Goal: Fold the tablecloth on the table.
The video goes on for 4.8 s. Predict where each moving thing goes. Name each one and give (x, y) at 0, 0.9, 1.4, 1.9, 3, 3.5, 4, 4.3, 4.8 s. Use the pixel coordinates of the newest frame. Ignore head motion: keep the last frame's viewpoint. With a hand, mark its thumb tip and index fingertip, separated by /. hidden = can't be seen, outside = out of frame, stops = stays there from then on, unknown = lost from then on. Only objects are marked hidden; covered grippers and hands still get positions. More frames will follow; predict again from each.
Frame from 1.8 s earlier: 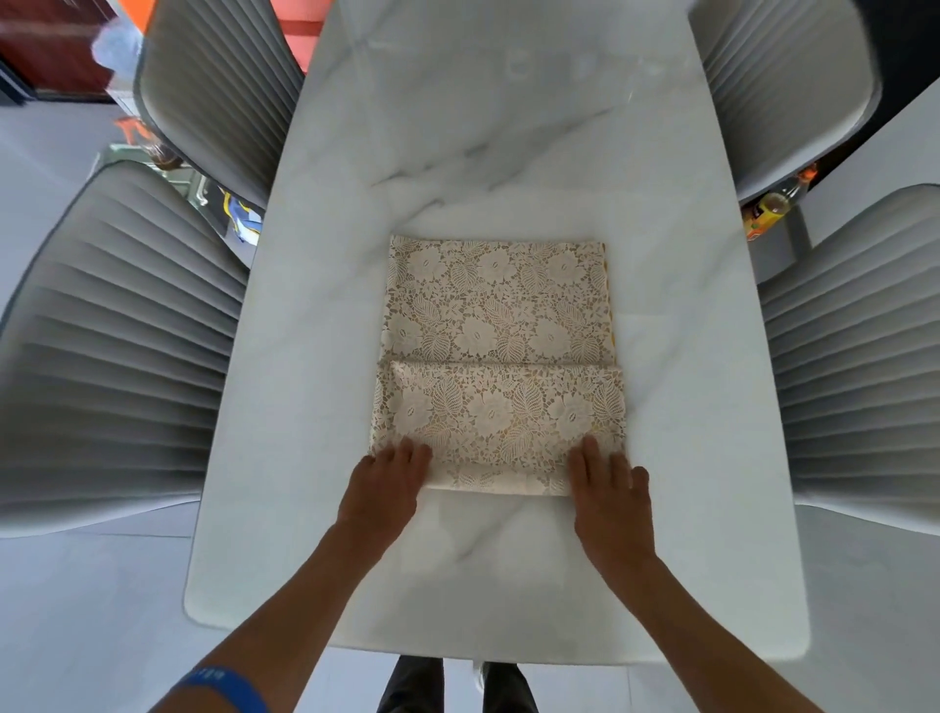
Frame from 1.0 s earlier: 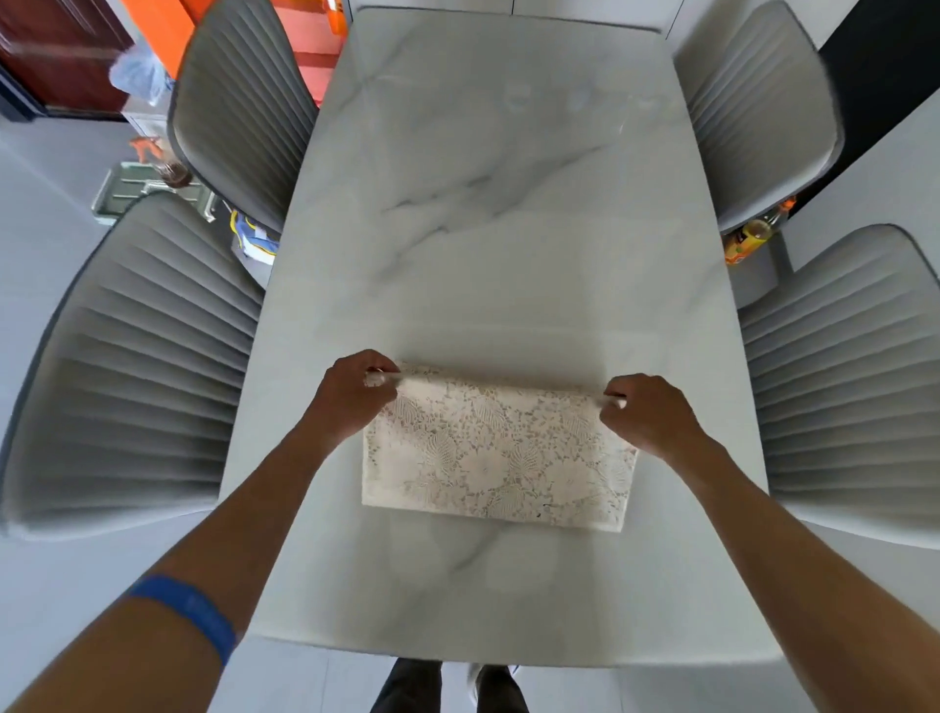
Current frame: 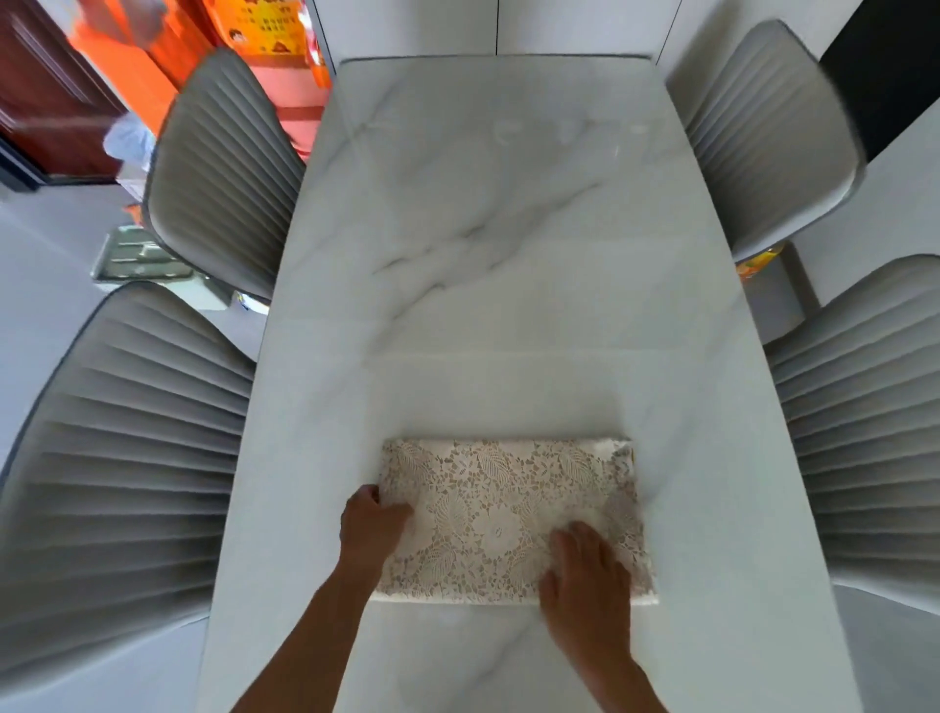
cream lace tablecloth: (510, 519) (498, 499) (492, 491) (490, 492) (489, 569) (486, 528) (486, 510) stops
left hand: (416, 511)/(403, 498) (497, 656)/(507, 622) (442, 613)/(447, 564) (446, 589)/(441, 566) outside/(451, 647) (432, 576)/(440, 571) (390, 527)/(393, 574) (453, 559)/(447, 515) (447, 612)/(448, 523)
right hand: (546, 584)/(548, 547) (594, 555)/(587, 543) (570, 587)/(576, 569) (565, 568)/(586, 557) (593, 695)/(543, 642) (549, 573)/(547, 593) (549, 518)/(553, 558) (547, 516)/(563, 561) (521, 618)/(516, 527)

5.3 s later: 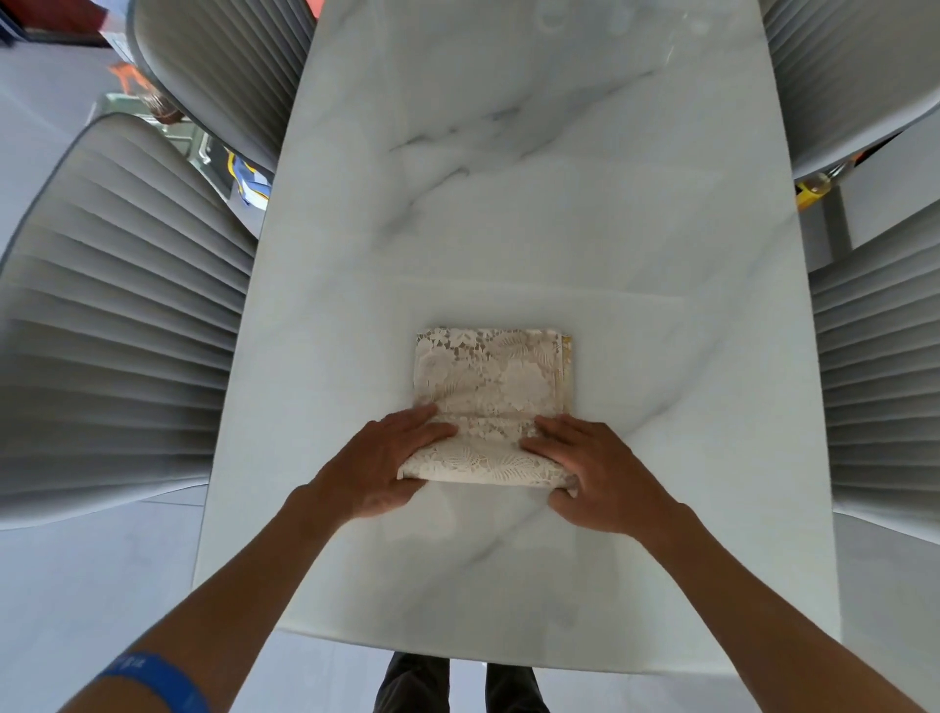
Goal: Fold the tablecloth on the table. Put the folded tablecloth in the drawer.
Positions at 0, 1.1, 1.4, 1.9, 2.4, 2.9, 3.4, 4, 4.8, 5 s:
cream lace tablecloth: (491, 407) (489, 416) (482, 413) (479, 413) (480, 423) (481, 468) outside outside hidden hidden
left hand: (426, 477)/(452, 421) (422, 400)/(409, 430) (425, 397)/(415, 373) (468, 411)/(463, 366) (426, 444)/(386, 431) (464, 485)/(427, 408) outside/(334, 558) outside unknown
right hand: (557, 491)/(526, 441) (539, 376)/(564, 364) (482, 412)/(479, 373) (480, 422)/(485, 373) (473, 403)/(509, 374) (489, 431)/(512, 426) (319, 659)/(321, 498) outside unknown

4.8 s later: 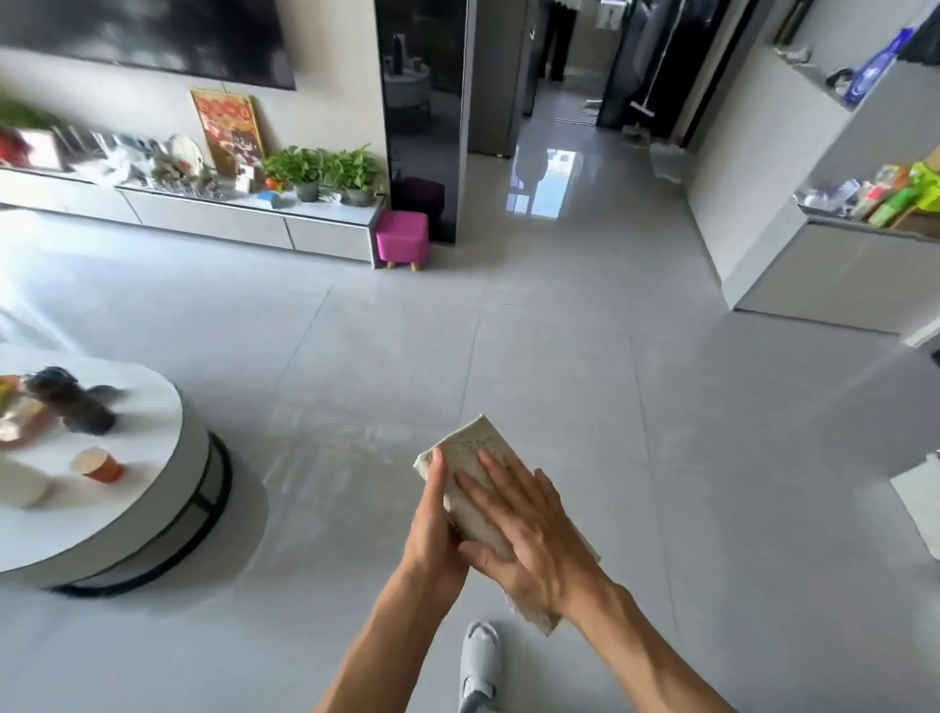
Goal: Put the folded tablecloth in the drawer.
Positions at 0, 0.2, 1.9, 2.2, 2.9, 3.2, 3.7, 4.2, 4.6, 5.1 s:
cream lace tablecloth: (499, 517) (438, 421) (279, 117) (250, 116) (281, 217) (288, 243) (284, 244) (287, 235) (298, 221) (300, 224)
light grey cabinet drawer: (329, 240) (329, 240) (329, 240) (329, 240) (329, 240) (329, 240) (330, 238) (326, 239) (293, 218) (293, 218)
left hand: (450, 453)/(493, 470) (407, 387)/(436, 394) (276, 106)/(281, 110) (252, 112)/(260, 117) (278, 218)/(282, 212) (283, 241)/(287, 239) (281, 239)/(287, 241) (281, 230)/(293, 230) (291, 219)/(302, 218) (294, 227)/(301, 220)
right hand: (462, 544)/(461, 469) (404, 435)/(404, 387) (275, 114)/(285, 109) (247, 107)/(258, 106) (313, 217)/(307, 222) (336, 241)/(332, 248) (334, 249)/(337, 254) (328, 257)/(329, 259) (315, 226)/(317, 227) (324, 229)/(321, 231)

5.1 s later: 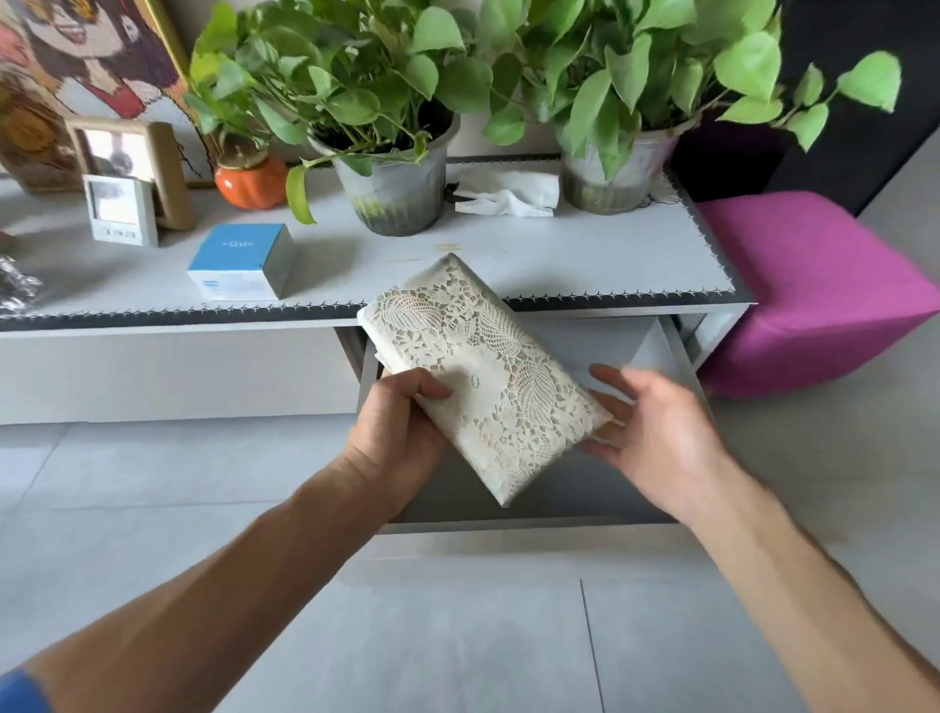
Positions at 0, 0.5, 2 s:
cream lace tablecloth: (482, 378) (537, 419) (521, 425)
light grey cabinet drawer: (558, 470) (558, 470) (546, 447)
left hand: (449, 402)/(456, 340) (465, 386)/(472, 393) (473, 512)/(507, 507)
right hand: (607, 371)/(571, 374) (602, 404)/(569, 375) (569, 516)/(557, 485)

